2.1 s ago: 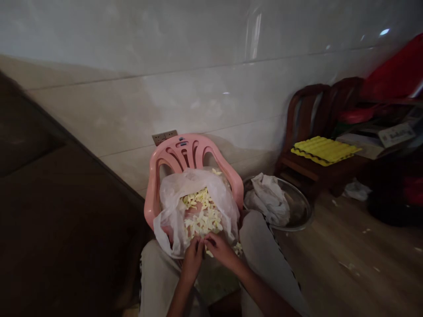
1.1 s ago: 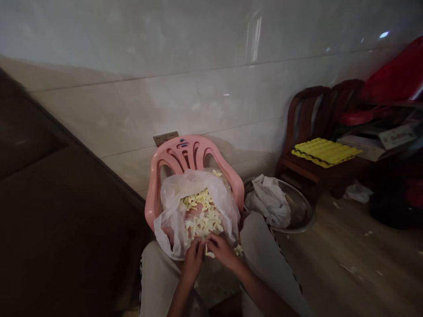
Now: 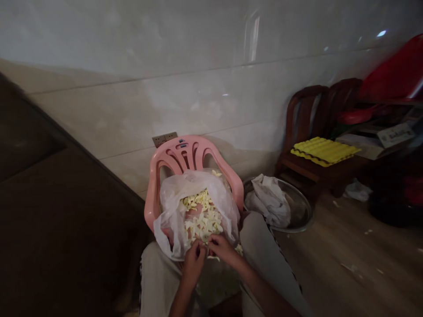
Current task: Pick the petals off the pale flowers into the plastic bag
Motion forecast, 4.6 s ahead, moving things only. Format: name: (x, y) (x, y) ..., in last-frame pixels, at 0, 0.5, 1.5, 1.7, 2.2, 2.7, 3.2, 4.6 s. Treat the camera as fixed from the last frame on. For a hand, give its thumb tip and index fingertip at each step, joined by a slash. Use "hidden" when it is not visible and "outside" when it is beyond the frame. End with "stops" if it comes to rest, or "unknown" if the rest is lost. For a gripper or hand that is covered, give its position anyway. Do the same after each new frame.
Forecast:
pale flower: hidden (185, 241) (194, 258) (192, 261) (197, 259) (199, 258) (199, 256) (202, 254)
left hand: (204, 243)/(204, 249) (183, 240)/(185, 244) (191, 253)/(191, 257) (189, 255)/(191, 259) (193, 258)/(196, 263) unknown
right hand: (205, 242)/(209, 247) (225, 222)/(226, 226) (196, 251)/(195, 255) (193, 259)/(192, 262) (199, 259)/(201, 259) (199, 256)/(198, 260) (200, 254)/(195, 259) (202, 250)/(196, 253)

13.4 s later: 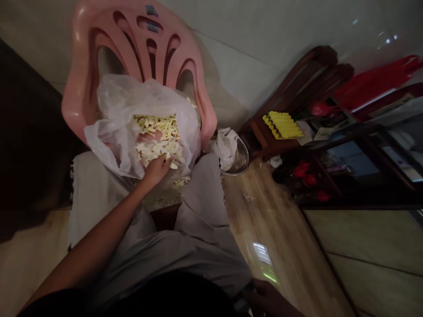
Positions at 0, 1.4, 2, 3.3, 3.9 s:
small black device with screen: hidden (258, 307) (257, 304) (257, 296) (265, 304)
left hand: (172, 158)/(166, 165) (177, 162)/(171, 166) (177, 163)/(171, 167) stops

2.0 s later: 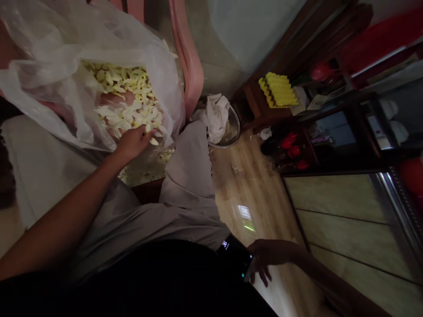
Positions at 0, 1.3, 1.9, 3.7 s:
right hand: (252, 274)/(248, 278) (234, 247)/(223, 243) (237, 245)/(227, 246) (246, 250)/(226, 247)

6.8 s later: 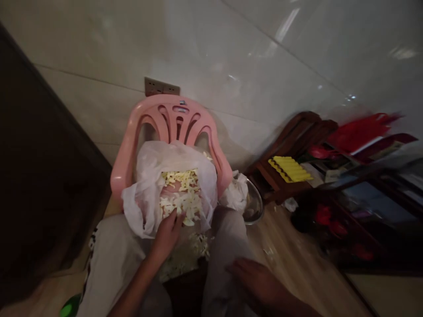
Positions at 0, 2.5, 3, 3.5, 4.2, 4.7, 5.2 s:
pale flower: hidden hidden hidden (176, 206) (178, 215) stops

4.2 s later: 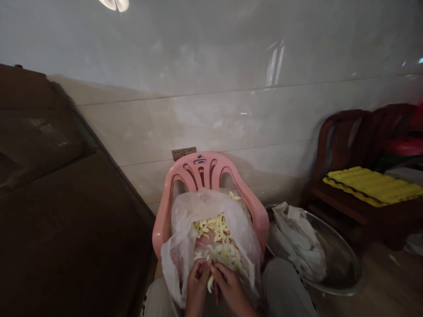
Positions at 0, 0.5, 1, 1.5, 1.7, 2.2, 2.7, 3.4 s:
left hand: (211, 261)/(213, 265) (212, 261)/(214, 262) (212, 261)/(214, 262) (212, 260)/(214, 265) (212, 262)/(215, 266) (214, 264)/(217, 265) (206, 262)/(209, 267) (201, 259)/(205, 262)
right hand: (212, 267)/(207, 278) (212, 266)/(204, 271) (211, 266)/(204, 273) (213, 266)/(205, 274) (215, 266)/(206, 276) (214, 266)/(215, 279) (214, 268)/(215, 280) (225, 257)/(221, 255)

